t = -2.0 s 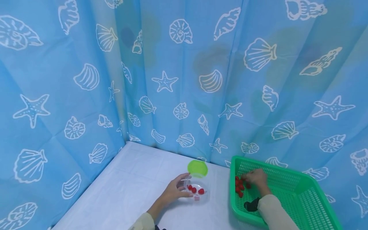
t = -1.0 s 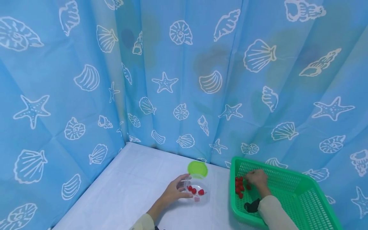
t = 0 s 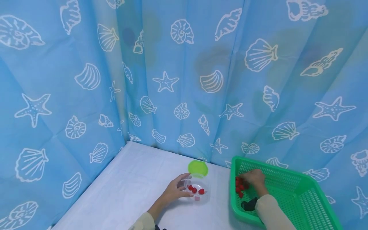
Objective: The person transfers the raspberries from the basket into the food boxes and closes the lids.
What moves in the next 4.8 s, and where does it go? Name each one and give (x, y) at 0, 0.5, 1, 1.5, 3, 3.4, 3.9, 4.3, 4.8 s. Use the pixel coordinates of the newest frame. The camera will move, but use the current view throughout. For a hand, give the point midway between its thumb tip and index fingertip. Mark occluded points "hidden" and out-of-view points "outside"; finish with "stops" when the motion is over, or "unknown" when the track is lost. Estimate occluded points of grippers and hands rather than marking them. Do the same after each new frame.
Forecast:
red raspberry: hidden (246, 176) (247, 166) (245, 162) (202, 173) (196, 179) (194, 183) stops
right hand: (244, 176) (246, 171) (247, 164) (245, 159) (203, 170) (197, 176) (193, 180) stops

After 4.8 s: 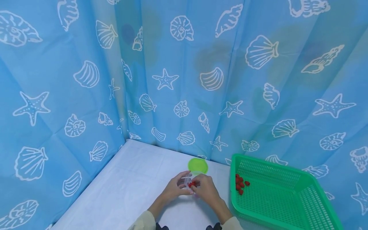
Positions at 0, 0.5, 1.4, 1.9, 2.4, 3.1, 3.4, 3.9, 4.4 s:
red raspberry: hidden hidden hidden hidden hidden hidden (241, 177) (243, 172) (244, 164)
right hand: (193, 181) (199, 170) (240, 163) (241, 171) (240, 173) (239, 173) (241, 172) (244, 166) (244, 161)

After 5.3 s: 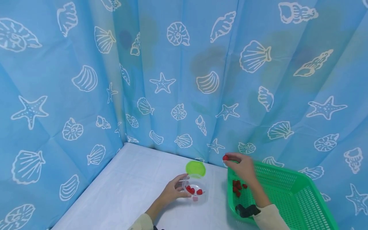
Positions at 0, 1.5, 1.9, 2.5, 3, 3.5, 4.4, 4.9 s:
red raspberry: (225, 158) (195, 179) (193, 182) (192, 183) (192, 184) (196, 185) stops
right hand: (225, 156) (195, 176) (193, 179) (192, 181) (192, 181) (206, 161) (243, 169) (247, 178)

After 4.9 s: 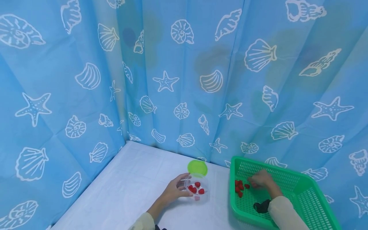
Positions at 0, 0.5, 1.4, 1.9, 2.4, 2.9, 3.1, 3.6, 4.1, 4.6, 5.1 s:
red raspberry: (247, 186) (247, 185) (251, 184) (250, 179) (248, 168) (246, 161) (242, 159) (225, 160) (211, 169) (199, 178) (196, 182)
right hand: (250, 178) (249, 182) (249, 178) (248, 172) (246, 166) (244, 158) (241, 157) (225, 158) (211, 166) (199, 175) (196, 179)

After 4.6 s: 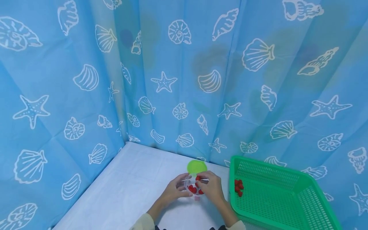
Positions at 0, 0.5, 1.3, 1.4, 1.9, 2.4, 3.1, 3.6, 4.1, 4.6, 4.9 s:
red raspberry: (198, 178) (196, 182) (194, 185) (194, 185) (193, 188) (193, 188) hidden hidden hidden hidden hidden
right hand: (198, 175) (195, 179) (193, 183) (193, 183) (196, 175) (225, 153) (243, 173) (241, 178) stops

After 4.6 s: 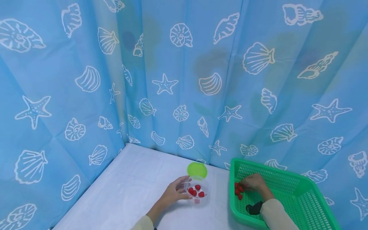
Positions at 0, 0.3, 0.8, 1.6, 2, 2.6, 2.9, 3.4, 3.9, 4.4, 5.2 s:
red raspberry: (241, 185) (241, 184) (243, 183) (242, 173) (240, 166) (229, 160) (219, 160) (205, 170) (196, 180) (194, 185) (193, 186)
right hand: (242, 181) (242, 179) (241, 176) (242, 168) (240, 162) (228, 158) (219, 159) (205, 167) (196, 176) (193, 182) (192, 184)

